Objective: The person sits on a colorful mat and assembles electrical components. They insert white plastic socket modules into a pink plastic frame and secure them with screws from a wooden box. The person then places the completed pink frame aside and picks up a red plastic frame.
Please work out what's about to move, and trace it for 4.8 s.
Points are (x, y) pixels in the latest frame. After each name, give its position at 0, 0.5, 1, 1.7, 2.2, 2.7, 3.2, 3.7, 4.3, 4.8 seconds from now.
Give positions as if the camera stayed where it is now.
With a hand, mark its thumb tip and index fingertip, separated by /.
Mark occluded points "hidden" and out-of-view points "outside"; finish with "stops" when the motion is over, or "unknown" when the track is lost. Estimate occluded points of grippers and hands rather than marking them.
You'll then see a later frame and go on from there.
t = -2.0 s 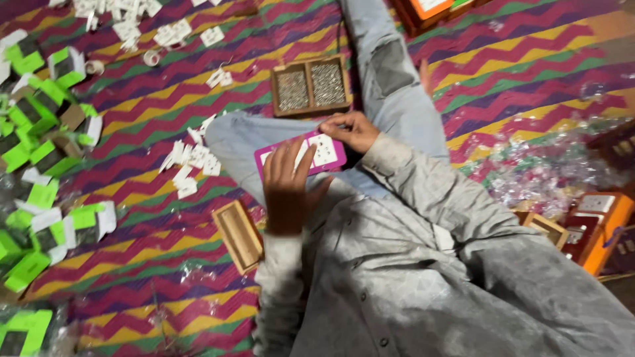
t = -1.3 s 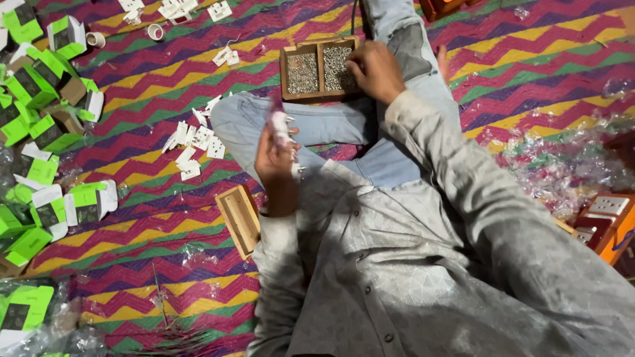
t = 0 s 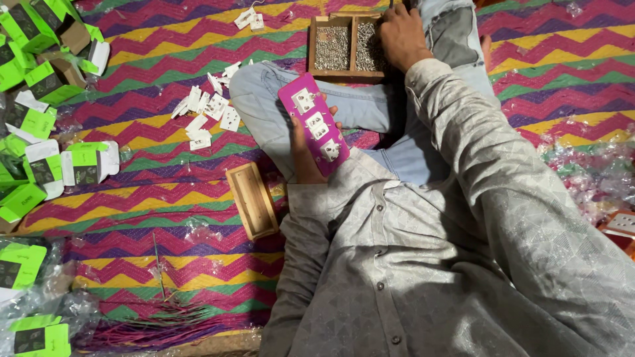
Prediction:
right hand: (383, 34)/(381, 28) (376, 28)/(377, 23) (372, 27)/(374, 24) (391, 40)/(370, 31) (389, 44)/(371, 24) (387, 49)/(367, 32) (384, 57)/(369, 49) (363, 52)/(356, 46) (327, 68)/(330, 61) (336, 73)/(343, 70)

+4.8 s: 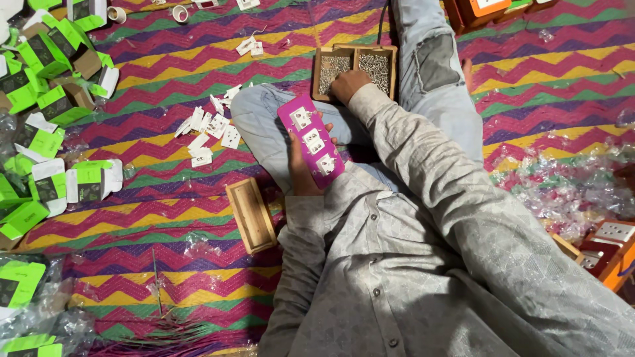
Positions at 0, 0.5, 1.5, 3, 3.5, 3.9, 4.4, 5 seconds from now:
right hand: (330, 95)/(337, 92) (339, 85)/(342, 88) (326, 117)/(322, 108) (322, 123)/(323, 109) (324, 129)/(321, 110) stops

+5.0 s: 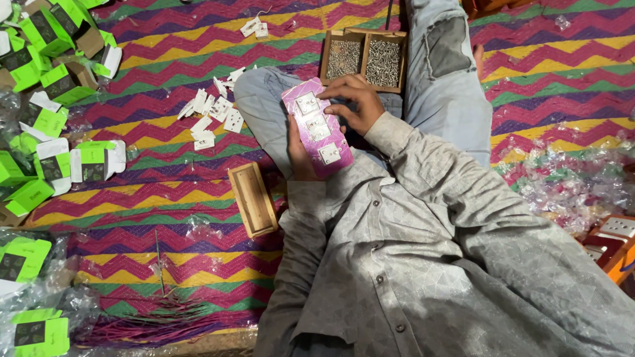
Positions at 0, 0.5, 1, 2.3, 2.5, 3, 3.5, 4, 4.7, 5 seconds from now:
pink frame with white sockets: (317, 128) (318, 127) (256, 169) (257, 196) (258, 195) (259, 191) (258, 190) (259, 191) (255, 194) (247, 187)
left hand: (287, 117)/(316, 101) (290, 116)/(321, 102) (282, 163)/(234, 157) (281, 185)/(233, 187) (280, 180)/(233, 185) (278, 174)/(234, 181) (273, 170)/(233, 172) (267, 160)/(230, 163) (263, 165)/(231, 166) (267, 170)/(221, 173)
right hand: (328, 113)/(326, 98) (330, 109)/(336, 93) (373, 95)/(377, 89) (362, 115)/(364, 111) (362, 117)/(364, 112) (361, 120)/(360, 113) (361, 121)/(359, 114) (361, 122)/(360, 114) (356, 127)/(358, 121) (351, 131)/(352, 126)

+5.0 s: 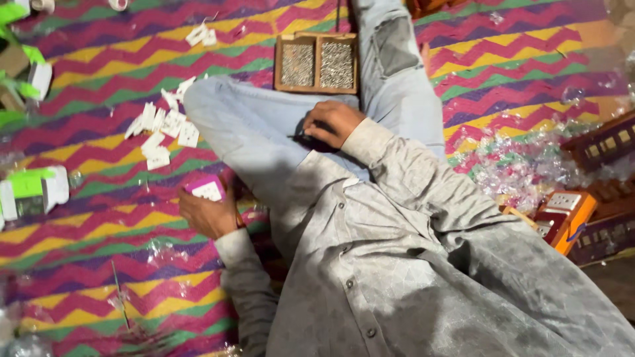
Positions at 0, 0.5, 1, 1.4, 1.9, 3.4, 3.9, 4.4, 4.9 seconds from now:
pink frame with white sockets: (209, 201) (216, 195) (283, 133) (416, 30) (475, 52) (454, 21) stops
narrow wooden back box: (222, 203) (242, 193) (313, 133) (410, 41) (462, 56) (438, 35) (438, 35) hidden hidden
left hand: (229, 181)/(179, 189) (245, 190)/(202, 169) (312, 146)/(295, 101) (300, 141)/(289, 129) (304, 143)/(295, 135) (301, 144)/(291, 138) (274, 116)/(269, 119) (260, 96)/(255, 93) (263, 59)/(255, 49)
right hand: (309, 134)/(309, 130) (291, 147)/(282, 139) (298, 127)/(297, 100) (425, 67)/(438, 61) (483, 54)/(484, 61) (417, 124)/(410, 135) (436, 85)/(424, 99) unknown

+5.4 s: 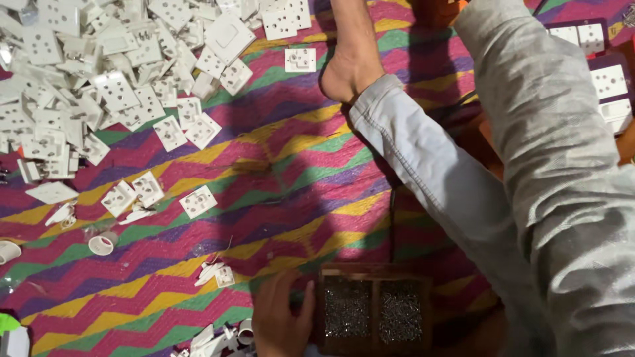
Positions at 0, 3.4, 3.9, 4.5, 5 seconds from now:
red plastic frame: hidden hidden hidden outside (599, 70)
orange wooden back box: (442, 12) (442, 12) (457, 2) (454, 7) (583, 143)

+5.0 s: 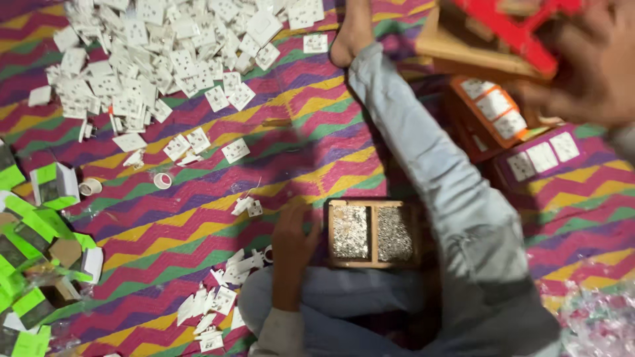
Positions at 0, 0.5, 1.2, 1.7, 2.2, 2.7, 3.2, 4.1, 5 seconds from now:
red plastic frame: (516, 25) (615, 236) (587, 256) (572, 259) (574, 257) (564, 247) (563, 250) (559, 247) (543, 293)
orange wooden back box: (481, 50) (614, 264) (572, 263) (578, 281) (575, 297) (566, 294) (574, 300) (570, 293) outside
left hand: (317, 218)/(307, 208) (303, 225)/(294, 223) (350, 287)/(345, 283) (371, 316)/(362, 307) (357, 309)/(349, 307) (357, 308)/(348, 307) (358, 304)/(348, 304) (358, 305)/(348, 303) (414, 333)/(393, 307)
right hand: (522, 86)/(543, 40) (603, 296)/(634, 274) (552, 295)/(582, 289) (569, 303)/(585, 291) (577, 302)/(586, 285) (573, 295)/(581, 277) (564, 286)/(597, 265) (557, 275)/(600, 265) (556, 331)/(620, 318)

